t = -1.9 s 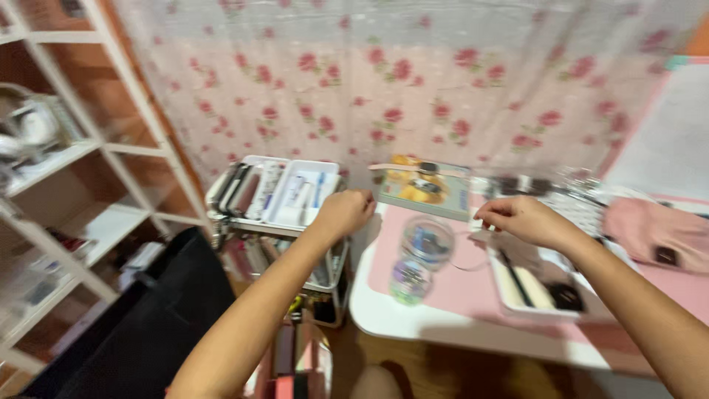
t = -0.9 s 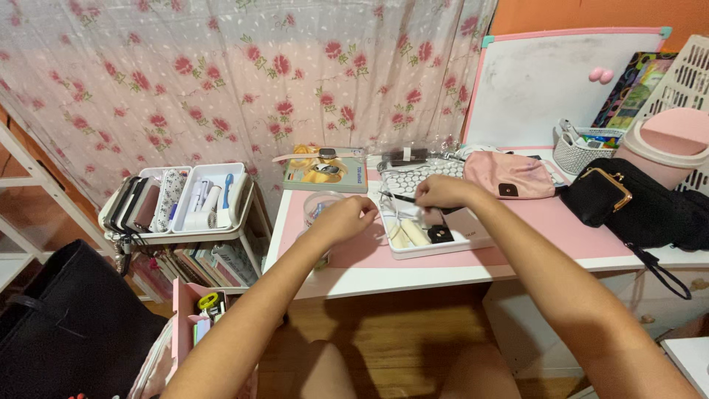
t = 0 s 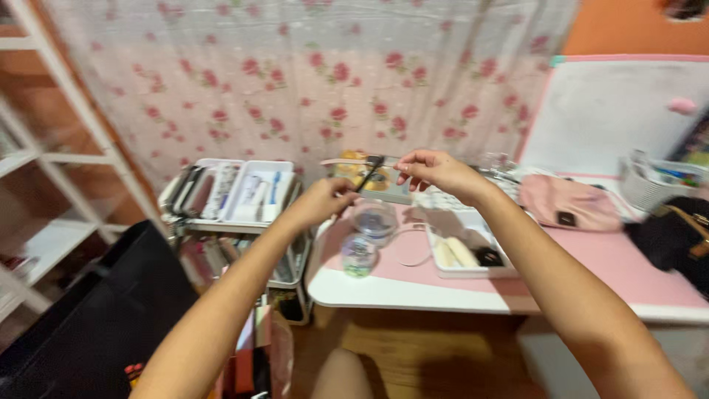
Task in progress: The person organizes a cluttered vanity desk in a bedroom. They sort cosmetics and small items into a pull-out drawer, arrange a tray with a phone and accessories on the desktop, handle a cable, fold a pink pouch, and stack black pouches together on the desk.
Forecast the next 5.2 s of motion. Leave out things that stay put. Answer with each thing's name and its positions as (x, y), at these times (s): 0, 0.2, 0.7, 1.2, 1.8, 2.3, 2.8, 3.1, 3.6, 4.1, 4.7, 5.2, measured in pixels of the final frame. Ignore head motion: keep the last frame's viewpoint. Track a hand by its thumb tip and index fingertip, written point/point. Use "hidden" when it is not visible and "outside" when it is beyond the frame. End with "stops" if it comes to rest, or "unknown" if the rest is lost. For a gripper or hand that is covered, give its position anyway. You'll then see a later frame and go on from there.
black pen: (364, 181) (283, 179) (235, 188) (234, 193) (233, 200) stops
white power bank with black screen: (506, 229) (506, 229) (506, 229) (506, 229) (506, 229) (506, 229) (506, 229) (506, 229) (505, 234) (502, 231) (504, 184) (359, 171)
left hand: (355, 197)/(354, 196) (285, 188)/(286, 193) (242, 183)/(252, 186) (247, 202)/(244, 202) (249, 213)/(246, 214) (361, 197)/(360, 197) (428, 238)/(424, 239) (410, 242)/(407, 244) (418, 246)/(415, 246) (421, 243)/(416, 243) (432, 206)/(434, 201) (352, 174)/(354, 177)
right hand: (402, 167)/(398, 173) (362, 178)/(358, 184) (301, 200)/(302, 206) (314, 206)/(316, 212) (327, 205)/(327, 210) (436, 213)/(430, 218) (474, 249)/(473, 247) (497, 250)/(477, 242) (509, 238)/(513, 224) (488, 242)/(510, 244) (498, 186)/(495, 189) (370, 175)/(367, 176)

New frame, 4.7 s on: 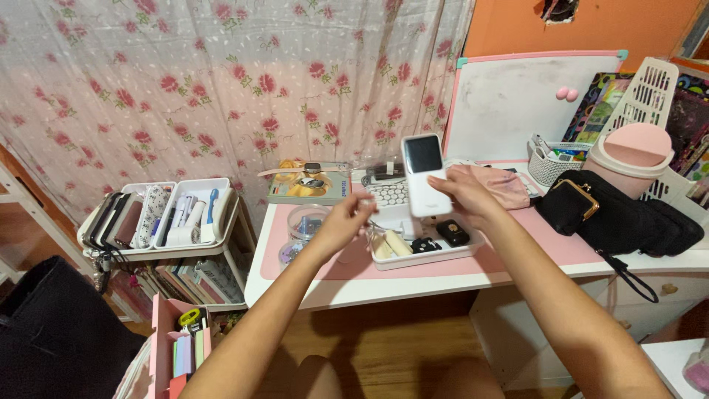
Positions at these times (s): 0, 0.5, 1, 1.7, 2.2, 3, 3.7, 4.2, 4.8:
white power bank with black screen: (425, 175) (289, 177) (214, 168) (214, 191) (224, 191) (234, 186) (226, 184) (227, 186) (225, 190)
blue toothbrush: (212, 206) (212, 206) (212, 206) (212, 206) (202, 199) hidden hidden (213, 246) (218, 252)
slim white box: (209, 228) (209, 228) (209, 228) (210, 229) (210, 229) (185, 193) (188, 153) (212, 206) (220, 207)
left hand: (372, 205)/(375, 200) (292, 183)/(295, 186) (214, 196)/(213, 199) (237, 263)/(239, 241) (222, 244)/(220, 229) (197, 182)/(207, 189) (202, 166)/(187, 159) (213, 214)/(211, 212) (235, 261)/(243, 224)
right hand: (430, 179)/(429, 182) (309, 182)/(307, 184) (235, 185)/(235, 174) (252, 190)/(242, 187) (261, 190)/(250, 190) (271, 192)/(264, 187) (264, 187)/(253, 185) (265, 197)/(258, 190) (264, 193)/(256, 190)

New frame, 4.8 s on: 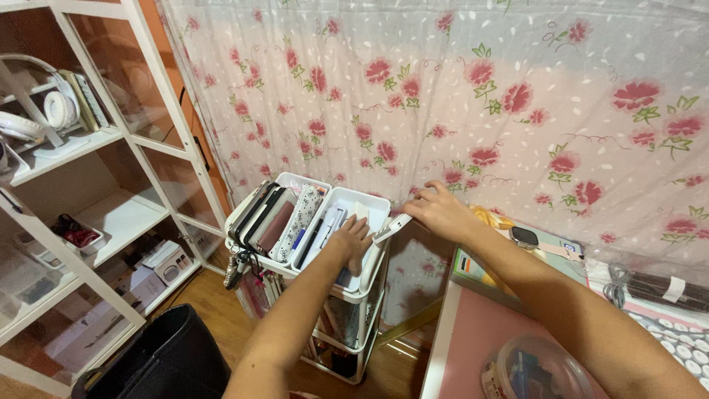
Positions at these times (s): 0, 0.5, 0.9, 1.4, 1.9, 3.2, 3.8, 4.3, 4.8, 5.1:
white power bank with black screen: (391, 228) (389, 227) (367, 240) (359, 264) (365, 256) stops
blue toothbrush: (344, 267) (346, 272) (348, 258) (347, 243) (352, 222) (346, 241) stops
left hand: (353, 272)/(372, 233) (366, 251)/(377, 222) (362, 239)/(369, 218) (361, 240)/(367, 216) (360, 235)/(362, 226) (343, 229)/(343, 227) (393, 270)/(392, 258) outside/(581, 384) outside/(567, 397) outside
right hand: (416, 217)/(406, 211) (414, 214)/(401, 208) (386, 221)/(380, 220) (372, 245)/(372, 246) (389, 231)/(372, 232) (423, 226)/(411, 225) (491, 273)/(474, 267) outside (708, 388)/(679, 370) outside/(694, 375)

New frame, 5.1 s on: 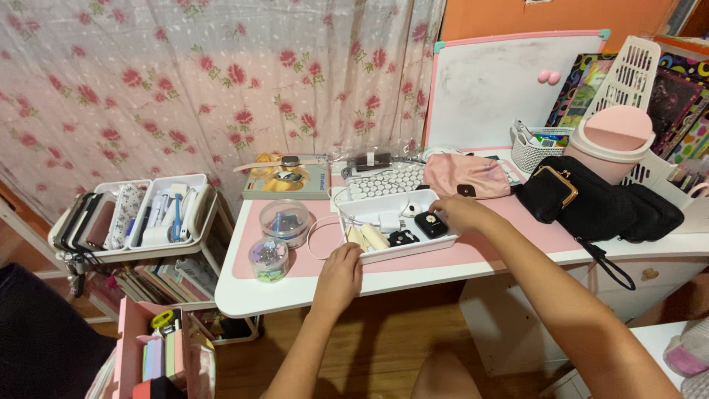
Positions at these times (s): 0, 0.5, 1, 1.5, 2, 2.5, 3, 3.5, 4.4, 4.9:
white charger with cable: (389, 221) (389, 221) (380, 222) (406, 188) (428, 175) (398, 187) (431, 128) (381, 162) (395, 174) (381, 168)
left hand: (359, 262)/(360, 252) (360, 259)/(356, 254) (361, 262)/(357, 254) (358, 247)/(342, 224) (339, 157)/(350, 155) (273, 83)/(286, 80) (333, 156)/(329, 166) (338, 92)/(374, 80) (293, 78)/(325, 62) (369, 154)/(396, 158)
right hand: (445, 222)/(430, 212) (411, 218)/(404, 211) (386, 238)/(376, 217) (401, 189)/(396, 180) (421, 154)/(408, 138) (381, 170)/(377, 164) (417, 104)/(415, 106) (366, 146)/(360, 141) (376, 156)/(364, 136) (367, 145)/(361, 149)

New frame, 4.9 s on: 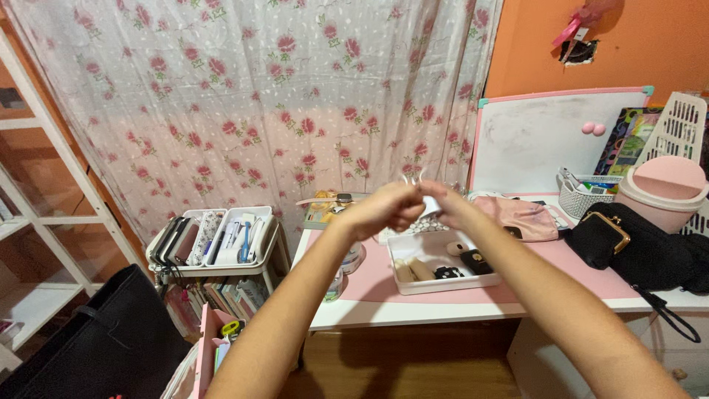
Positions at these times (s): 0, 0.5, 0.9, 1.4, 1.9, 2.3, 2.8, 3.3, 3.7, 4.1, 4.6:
white charger with cable: (430, 205) (433, 229) (448, 217) (435, 204) (459, 229) (419, 248) (400, 238) (405, 271) (365, 241) (321, 222) (257, 214)
left hand: (418, 193)/(442, 198) (426, 195)/(419, 217) (388, 179)/(392, 192) (424, 249)/(432, 262) (343, 170)/(312, 152) (344, 161)/(367, 142) (401, 190)/(391, 206) (412, 227)/(413, 251) (355, 191)/(363, 212) (292, 188)/(312, 200) (236, 224)/(235, 234)
right hand: (414, 187)/(408, 190) (401, 216)/(403, 224) (429, 200)/(423, 198) (421, 192)/(419, 187) (432, 217)/(421, 215) (403, 232)/(399, 236) (387, 215)/(388, 219) (415, 219)/(422, 243) (378, 247)/(384, 205) (329, 242)/(336, 198) (263, 228)/(262, 220)

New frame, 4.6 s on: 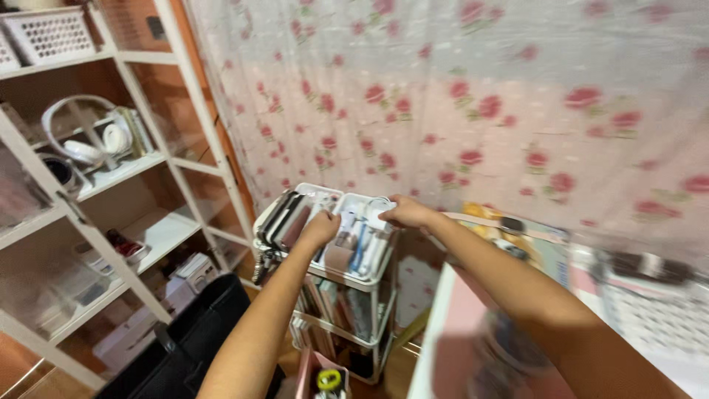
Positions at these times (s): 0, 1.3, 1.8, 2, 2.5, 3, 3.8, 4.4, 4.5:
white charger with cable: (379, 212) (349, 243) (350, 235) stops
left hand: (347, 207)/(342, 217) (334, 258)/(332, 256) (334, 261)/(331, 260) (338, 260)/(333, 260) (416, 265)/(410, 265) (560, 302)/(523, 300) (542, 295)/(536, 276) (451, 244)/(451, 232) (455, 247)/(456, 235)
right hand: (375, 217)/(374, 205) (351, 245)/(349, 230) (393, 243)/(392, 240) (428, 250)/(427, 247) (576, 275)/(568, 268) outside (640, 307)/(631, 299) (531, 297)/(525, 271) (536, 303)/(526, 275)

